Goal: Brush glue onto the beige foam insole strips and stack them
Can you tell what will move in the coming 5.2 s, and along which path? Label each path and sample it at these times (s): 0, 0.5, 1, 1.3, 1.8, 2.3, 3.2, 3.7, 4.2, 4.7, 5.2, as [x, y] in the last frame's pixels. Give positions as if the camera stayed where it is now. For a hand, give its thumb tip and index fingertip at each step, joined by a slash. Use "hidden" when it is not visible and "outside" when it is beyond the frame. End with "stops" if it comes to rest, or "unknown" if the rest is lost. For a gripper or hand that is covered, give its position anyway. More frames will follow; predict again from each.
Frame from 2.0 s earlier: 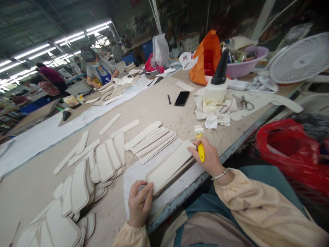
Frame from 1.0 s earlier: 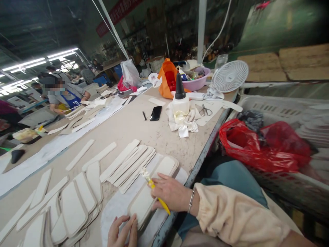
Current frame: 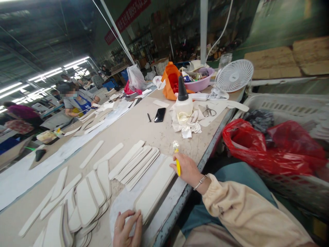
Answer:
yellow glue brush: [178, 163] [181, 153] [187, 149] [192, 146] [192, 145] [191, 146] [190, 153] [186, 155] [182, 157] [178, 160] [169, 160]
two-layer white and beige insole: [156, 189] [154, 190] [181, 191] [189, 187] [190, 184] [189, 184] [185, 197] [121, 214] [93, 211] [71, 208] [71, 208]
beige insole base strip: hidden hidden [153, 194] [153, 194] [153, 194] [153, 194] [153, 194] [153, 194] [153, 194] [151, 190] [148, 186]
left hand: [138, 218]/[139, 213] [138, 201]/[136, 186] [177, 191]/[179, 191] [183, 188]/[184, 188] [177, 186]/[189, 186] [196, 214]/[196, 205] [186, 205]/[190, 197] [122, 211]/[130, 204] [67, 201]/[62, 200] [156, 222]/[133, 198] [153, 207]/[136, 189]
right hand: [172, 165]/[174, 162] [168, 162]/[177, 154] [177, 153]/[185, 149] [181, 150]/[188, 148] [182, 149]/[188, 146] [182, 149]/[188, 146] [177, 155]/[186, 153] unknown

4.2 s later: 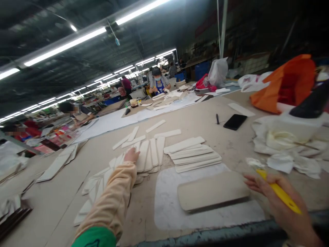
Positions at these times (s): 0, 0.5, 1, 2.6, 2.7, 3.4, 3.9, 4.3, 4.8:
yellow glue brush: [277, 188] [260, 186] [239, 176] [321, 138] outside [304, 135] [317, 141] [304, 161] [211, 189]
two-layer white and beige insole: [150, 173] [128, 164] stops
beige insole base strip: [213, 190] [212, 189] [205, 183] stops
left hand: [142, 147]/[139, 144] [197, 218]/[184, 180] [196, 203]/[186, 175] unknown
right hand: [256, 180]/[263, 184] [244, 180]/[251, 180] [227, 174]/[233, 173] outside/[324, 135] outside [290, 126]/[294, 131] [319, 127]/[310, 136] [328, 156]/[315, 159] [202, 187]/[199, 189]

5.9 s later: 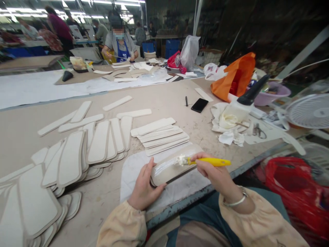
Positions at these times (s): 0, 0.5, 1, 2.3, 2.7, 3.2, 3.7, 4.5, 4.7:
yellow glue brush: [205, 161] [191, 166] [221, 151] [196, 184] [199, 166] [207, 171] [207, 177] [191, 178] [197, 173]
right hand: [196, 160]/[191, 161] [187, 168]/[182, 169] [214, 151]/[209, 152] [190, 185]/[182, 181] [197, 164]/[192, 160] [203, 169]/[198, 163] [197, 175]/[191, 174] [185, 178]/[179, 180] [192, 174]/[187, 175]

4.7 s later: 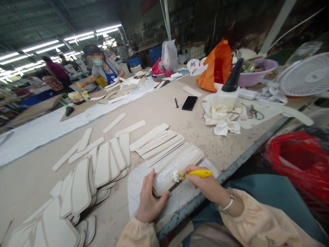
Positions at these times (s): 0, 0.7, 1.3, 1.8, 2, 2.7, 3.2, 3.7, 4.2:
yellow glue brush: [193, 174] [239, 153] [241, 150] [236, 151] [234, 150] [230, 151] [229, 152] [224, 164] [205, 156]
white foam strip: [149, 137] [149, 137] [149, 137] [150, 135] [150, 135] [150, 135] [151, 138] [190, 176] [179, 166]
left hand: [165, 190]/[153, 170] [152, 179]/[147, 165] [143, 141]/[142, 140] [142, 142]/[141, 141] [142, 141]/[141, 141] [144, 143]/[142, 143] [138, 149]/[138, 149] [168, 192]/[171, 193] [142, 188]/[144, 184]
right hand: [188, 176]/[184, 178] [229, 148]/[222, 147] [230, 145]/[224, 144] [227, 146]/[220, 146] [225, 147]/[219, 146] [222, 147]/[217, 147] [221, 149]/[215, 145] [203, 163]/[211, 158] [189, 154]/[197, 151]

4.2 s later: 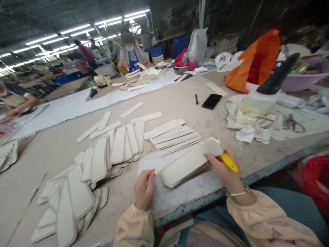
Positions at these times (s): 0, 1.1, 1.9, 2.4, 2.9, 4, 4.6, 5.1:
yellow glue brush: [225, 158] [226, 153] [213, 159] [221, 156] [227, 152] [222, 145] [270, 143] [269, 145]
beige insole base strip: [188, 167] [188, 167] [188, 167] [188, 167] [188, 167] [191, 161] [211, 178] [230, 182]
white foam strip: [190, 163] [187, 164] [185, 166] [185, 165] [188, 164] [196, 160] [222, 180] [241, 185]
left hand: [152, 174]/[154, 171] [160, 184]/[169, 177] unknown
right hand: [206, 152]/[216, 152] [211, 150]/[220, 151] [205, 160]/[206, 159] [212, 155]/[214, 150] [215, 151]/[224, 150] [215, 146]/[219, 144] [252, 141]/[258, 140] [251, 143]/[261, 143]

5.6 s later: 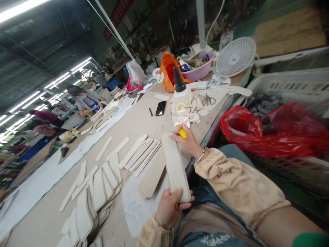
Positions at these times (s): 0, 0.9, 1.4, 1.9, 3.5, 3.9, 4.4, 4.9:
yellow glue brush: [181, 132] [181, 138] [173, 146] hidden [164, 157] [183, 104] [179, 104] [185, 101]
beige insole base strip: [176, 168] [176, 170] [164, 183] [87, 197] [92, 187] stops
white foam strip: [176, 167] [176, 169] [163, 182] [86, 196] [92, 187] stops
left hand: [184, 188]/[186, 188] [183, 187]/[187, 188] [163, 192]/[172, 187] [90, 186]/[95, 184] [149, 194]/[137, 181] [148, 193]/[135, 180] unknown
right hand: [172, 136]/[179, 132] [174, 139]/[179, 137] [162, 153]/[170, 146] unknown

